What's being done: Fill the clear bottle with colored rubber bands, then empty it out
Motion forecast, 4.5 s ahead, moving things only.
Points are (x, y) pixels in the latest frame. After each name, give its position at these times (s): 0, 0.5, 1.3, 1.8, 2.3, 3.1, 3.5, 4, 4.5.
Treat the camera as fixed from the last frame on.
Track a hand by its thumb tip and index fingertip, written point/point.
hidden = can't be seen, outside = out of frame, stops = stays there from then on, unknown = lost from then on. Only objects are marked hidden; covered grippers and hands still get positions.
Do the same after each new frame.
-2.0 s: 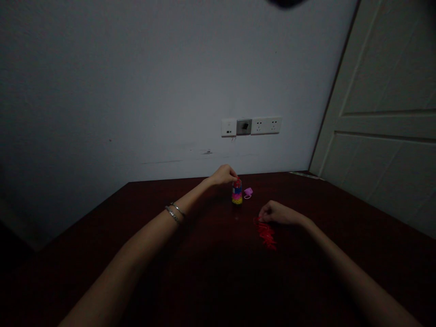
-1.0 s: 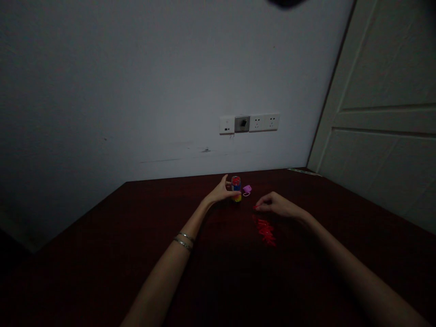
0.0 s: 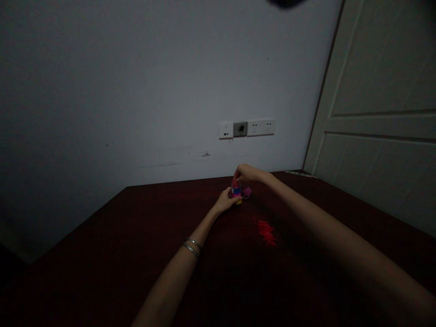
left hand: (242, 198)/(238, 193) (242, 198)/(238, 195) (242, 198)/(238, 194) (242, 199)/(239, 194) (233, 189)/(230, 183) (266, 230)/(271, 224) (267, 230)/(273, 224) (262, 226)/(265, 223) (260, 221)/(262, 219)
right hand: (238, 181)/(234, 183) (233, 181)/(237, 186) (225, 177)/(235, 190) (227, 170)/(237, 179) (247, 164)/(246, 177) (262, 195)/(258, 201) stops

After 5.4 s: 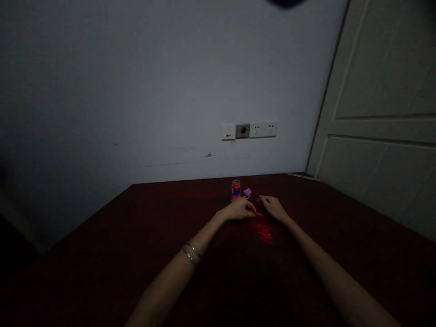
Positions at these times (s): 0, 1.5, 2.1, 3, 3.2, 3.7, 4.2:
bunch of red rubber bands: (258, 215) (237, 181) (238, 183) (237, 186) hidden hidden hidden
left hand: (254, 217)/(257, 216) (234, 181)/(237, 182) (237, 180)/(240, 182) (239, 180)/(233, 186) (239, 175)/(235, 183) (220, 186)/(219, 193) (219, 192)/(218, 199)
right hand: (261, 196)/(257, 203) (236, 194)/(236, 181) (234, 196)/(234, 186) (235, 196)/(234, 186) (235, 197)/(234, 186) (245, 204)/(239, 198) (248, 203)/(241, 200)

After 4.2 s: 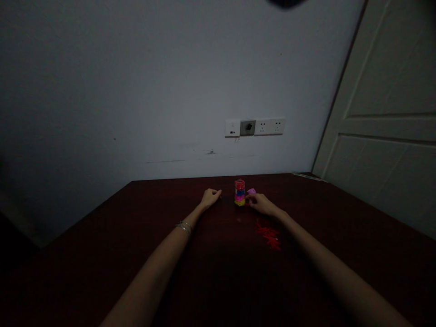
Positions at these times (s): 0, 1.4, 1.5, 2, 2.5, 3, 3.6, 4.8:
bunch of red rubber bands: hidden (260, 228) (259, 228) (258, 227) (257, 223) (255, 218) (243, 183) (238, 182)
left hand: (222, 191)/(220, 199) (220, 190)/(219, 199) (220, 190)/(219, 199) (214, 187)/(216, 195) (205, 184)/(210, 188) (216, 185)/(218, 181) (245, 192)/(238, 175) (245, 191)/(242, 177)
right hand: (252, 204)/(244, 200) (261, 230)/(256, 227) (263, 228)/(256, 228) (263, 229)/(258, 231) (262, 225)/(257, 227) (259, 219)/(254, 219) (246, 182)/(243, 184) (237, 176)/(239, 183)

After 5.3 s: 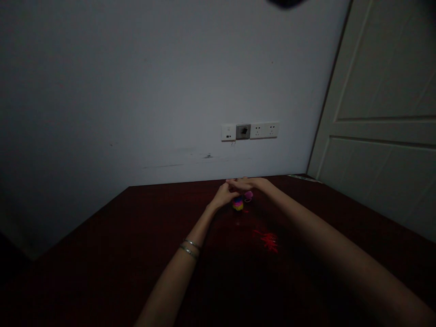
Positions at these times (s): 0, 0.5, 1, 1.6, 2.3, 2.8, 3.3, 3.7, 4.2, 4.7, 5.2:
left hand: (243, 195)/(243, 183) (242, 195)/(241, 185) (243, 196)/(239, 182) (228, 171)/(227, 164) (248, 217)/(250, 220) (250, 216)/(252, 219) (234, 218)/(239, 214) (231, 219)/(235, 216) (239, 222)/(238, 219) (261, 236)/(267, 227) (259, 230)/(260, 234)
right hand: (226, 184)/(232, 190) (225, 181)/(231, 194) (230, 175)/(240, 188) (256, 186)/(258, 196) (264, 206)/(262, 210) (264, 207)/(262, 210) (254, 212)/(252, 210) (250, 210)/(249, 211) (262, 225)/(261, 227) (265, 215)/(262, 217) (265, 214)/(261, 215)

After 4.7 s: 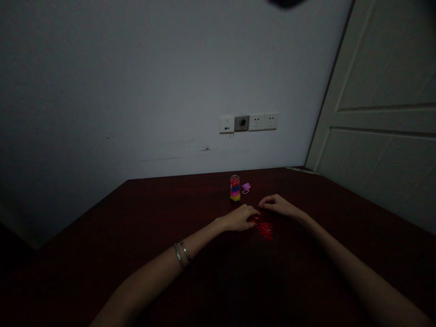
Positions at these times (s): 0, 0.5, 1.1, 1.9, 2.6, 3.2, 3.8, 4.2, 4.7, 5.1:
bunch of red rubber bands: (258, 220) (258, 219) (248, 199) (235, 177) hidden hidden hidden hidden hidden hidden
bunch of red rubber bands: hidden hidden hidden (265, 230) (265, 230) (265, 230) (263, 227) (261, 226) (258, 210) (249, 181)
left hand: (257, 226)/(263, 217) (254, 220)/(255, 224) (247, 200)/(251, 202) (235, 174)/(238, 175) (228, 170)/(229, 173) (212, 185)/(214, 190) (212, 186)/(213, 191) stops
right hand: (261, 206)/(259, 208) (261, 205)/(258, 206) (261, 204)/(258, 206) (262, 204)/(258, 205) (260, 204)/(257, 205) (272, 235)/(261, 224) (269, 226)/(263, 227) (264, 223)/(258, 224) (260, 210)/(257, 212) (251, 180)/(249, 182)

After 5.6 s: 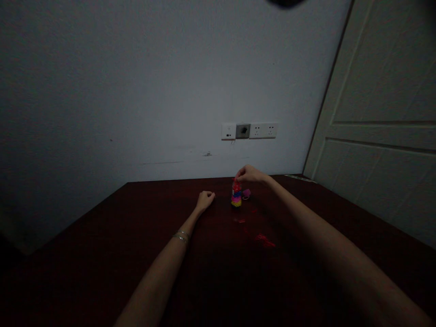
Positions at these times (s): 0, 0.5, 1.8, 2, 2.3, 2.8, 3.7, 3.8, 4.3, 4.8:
left hand: (214, 194)/(216, 199) (214, 194)/(216, 199) (214, 195)/(215, 200) (214, 194)/(215, 200) (213, 195)/(215, 200) (217, 196)/(217, 200) (243, 225)/(244, 223) (242, 225)/(243, 226) (252, 236)/(253, 234) (246, 221)/(252, 221)
right hand: (237, 181)/(236, 182) (236, 182)/(235, 184) (239, 172)/(241, 181) (241, 178)/(241, 180) (244, 185)/(238, 182) (259, 197)/(253, 195) (265, 212)/(258, 209) (265, 212)/(258, 211) (259, 215)/(254, 214) (257, 216)/(248, 213)

